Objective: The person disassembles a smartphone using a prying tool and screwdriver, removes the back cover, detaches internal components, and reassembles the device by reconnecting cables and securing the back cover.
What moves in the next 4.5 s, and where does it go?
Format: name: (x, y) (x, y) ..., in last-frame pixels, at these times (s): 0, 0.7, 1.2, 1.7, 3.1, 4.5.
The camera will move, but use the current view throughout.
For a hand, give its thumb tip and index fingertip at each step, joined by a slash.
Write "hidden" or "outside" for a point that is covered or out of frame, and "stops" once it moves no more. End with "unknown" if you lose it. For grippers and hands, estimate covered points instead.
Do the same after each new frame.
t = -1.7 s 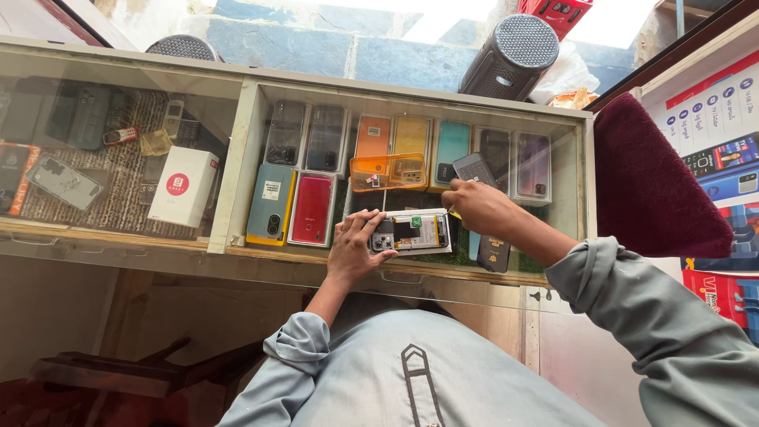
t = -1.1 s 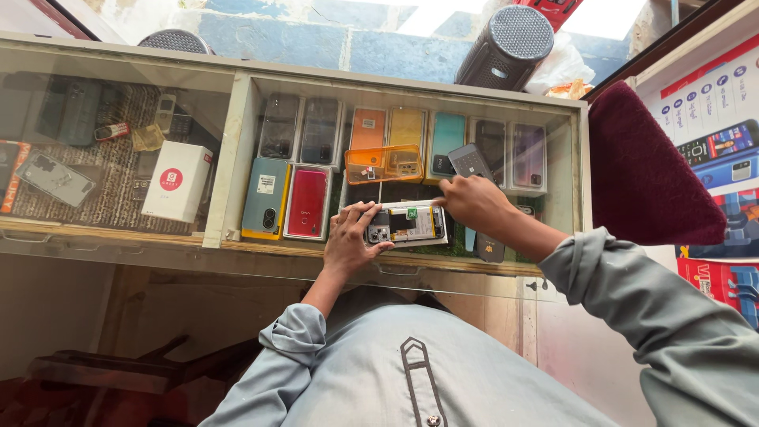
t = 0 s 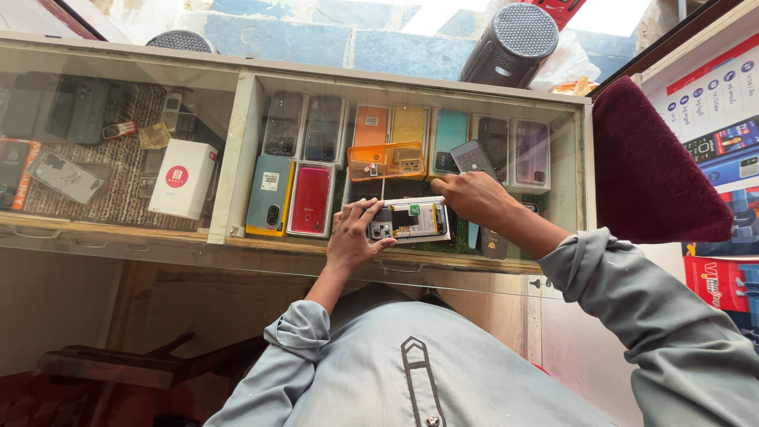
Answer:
opened smartphone with exposed battery: (404, 221) (407, 221) (408, 220) (422, 219) (411, 218) (412, 219)
small precision screwdriver: hidden hidden hidden (460, 196) (437, 190) (441, 190)
left hand: (396, 246)/(380, 202) (398, 246)/(382, 201) (399, 244)/(381, 198) (432, 211)/(431, 191) (404, 246)/(396, 200) (404, 245)/(395, 200)
right hand: (442, 201)/(446, 189) (443, 200)/(455, 188) (443, 200)/(458, 195) (458, 200)/(465, 191) (447, 199)/(449, 199) (446, 199)/(448, 193)

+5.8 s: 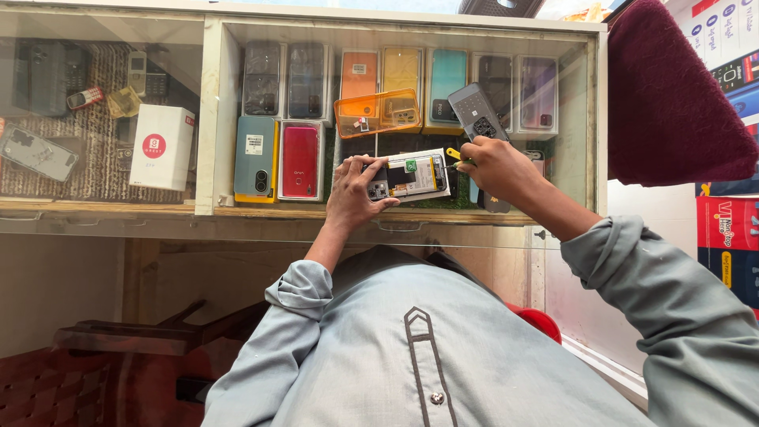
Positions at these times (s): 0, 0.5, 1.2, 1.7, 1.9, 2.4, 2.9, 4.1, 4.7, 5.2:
small precision screwdriver: (460, 165) (438, 163) hidden hidden hidden (447, 165) (464, 176) hidden hidden hidden
right hand: (459, 169)/(465, 159) (442, 167)/(460, 161) (443, 161)/(448, 150) (443, 169)/(452, 152) (447, 169)/(449, 153) (446, 172)/(458, 153) (465, 179)/(468, 172) (449, 176)/(462, 171) (450, 170)/(454, 157) (448, 170)/(446, 148)

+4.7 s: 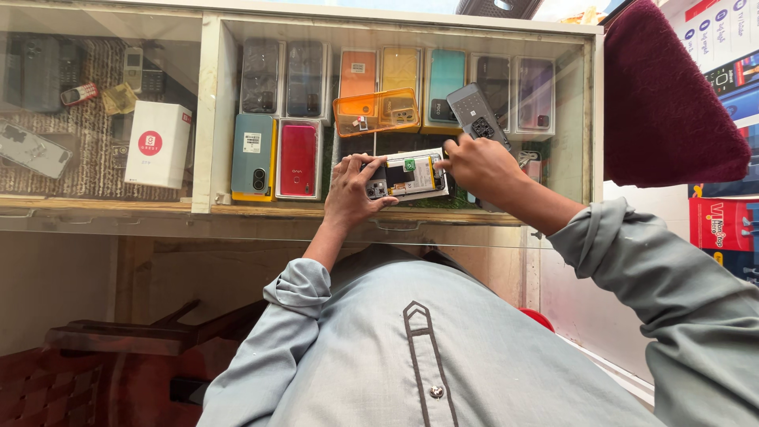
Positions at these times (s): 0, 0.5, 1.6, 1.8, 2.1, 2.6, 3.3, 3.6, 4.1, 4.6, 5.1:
right hand: (448, 168)/(453, 155) (447, 168)/(445, 146) (451, 174)/(454, 159) (452, 170)/(460, 163) (460, 170)/(458, 163) (453, 174)/(459, 168) (439, 171)/(445, 168) (435, 174)/(441, 166) (443, 170)/(439, 161) (445, 169)/(434, 156) (443, 172)/(439, 153)

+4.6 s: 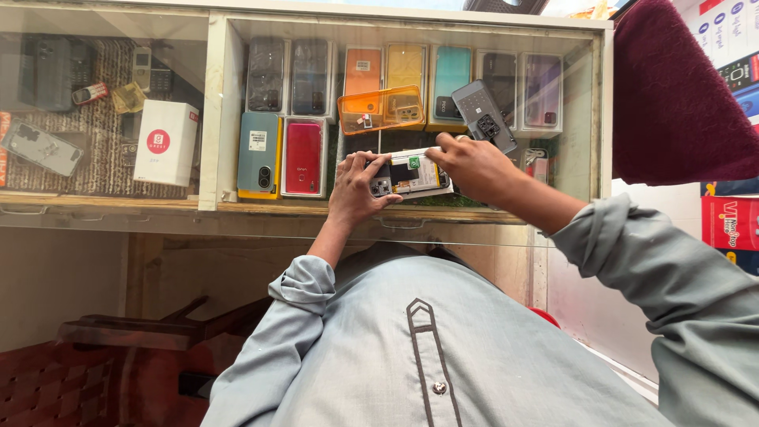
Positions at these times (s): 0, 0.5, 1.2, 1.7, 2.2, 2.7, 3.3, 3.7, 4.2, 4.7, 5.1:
right hand: (449, 167)/(437, 153) (446, 169)/(442, 151) (455, 172)/(458, 161) (459, 187)/(464, 177) (458, 188)/(470, 184) (459, 188)/(470, 185) (450, 190)/(456, 181) (447, 188)/(458, 182) (445, 187)/(458, 177) (447, 182)/(442, 164) (452, 179)/(442, 169)

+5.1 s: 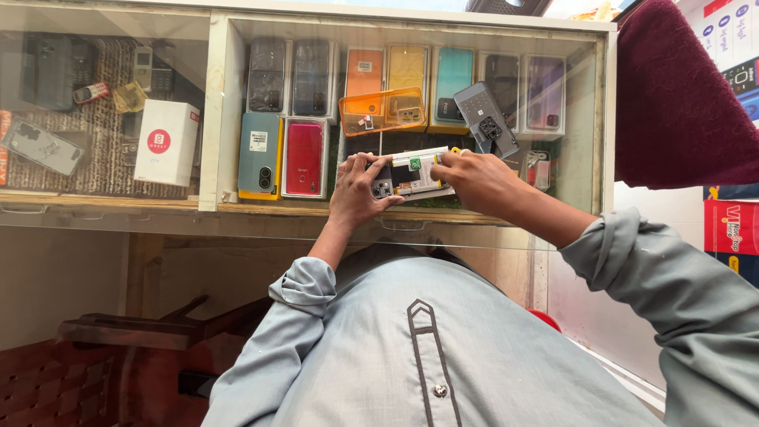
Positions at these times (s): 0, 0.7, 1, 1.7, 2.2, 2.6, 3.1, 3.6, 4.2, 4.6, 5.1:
right hand: (453, 182)/(444, 171) (452, 184)/(456, 176) (466, 186)/(465, 177) (454, 189)/(469, 181) (452, 189)/(469, 183) (454, 179)/(450, 166) (455, 182)/(448, 167) (460, 182)/(446, 175) (455, 183)/(461, 170) stops

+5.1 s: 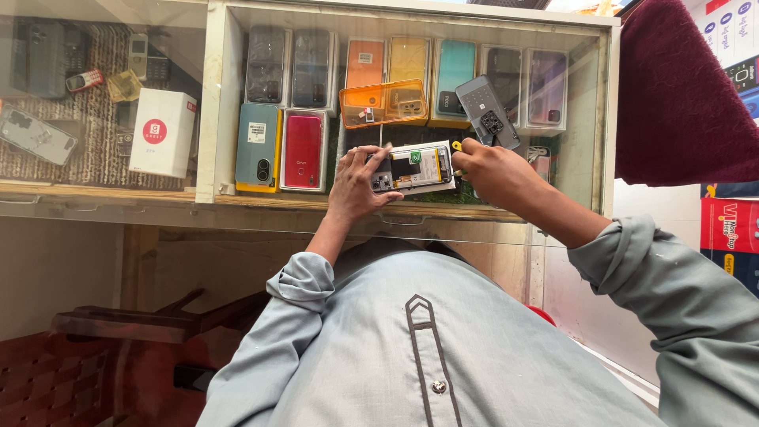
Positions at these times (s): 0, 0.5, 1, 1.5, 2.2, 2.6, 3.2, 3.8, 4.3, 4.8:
small precision screwdriver: (458, 173) (419, 181) (408, 187) (404, 183) hidden hidden hidden (389, 159) (385, 158) hidden
left hand: (404, 204)/(388, 143) (389, 201)/(378, 150) stops
right hand: (467, 173)/(465, 166) (418, 187)/(422, 180) (406, 193)/(412, 184) (405, 188)/(411, 184) (385, 195)/(391, 177) (387, 197)/(384, 184) (390, 189)/(382, 168) (394, 187)/(387, 182) (392, 190)/(393, 180) (389, 194)/(392, 184)

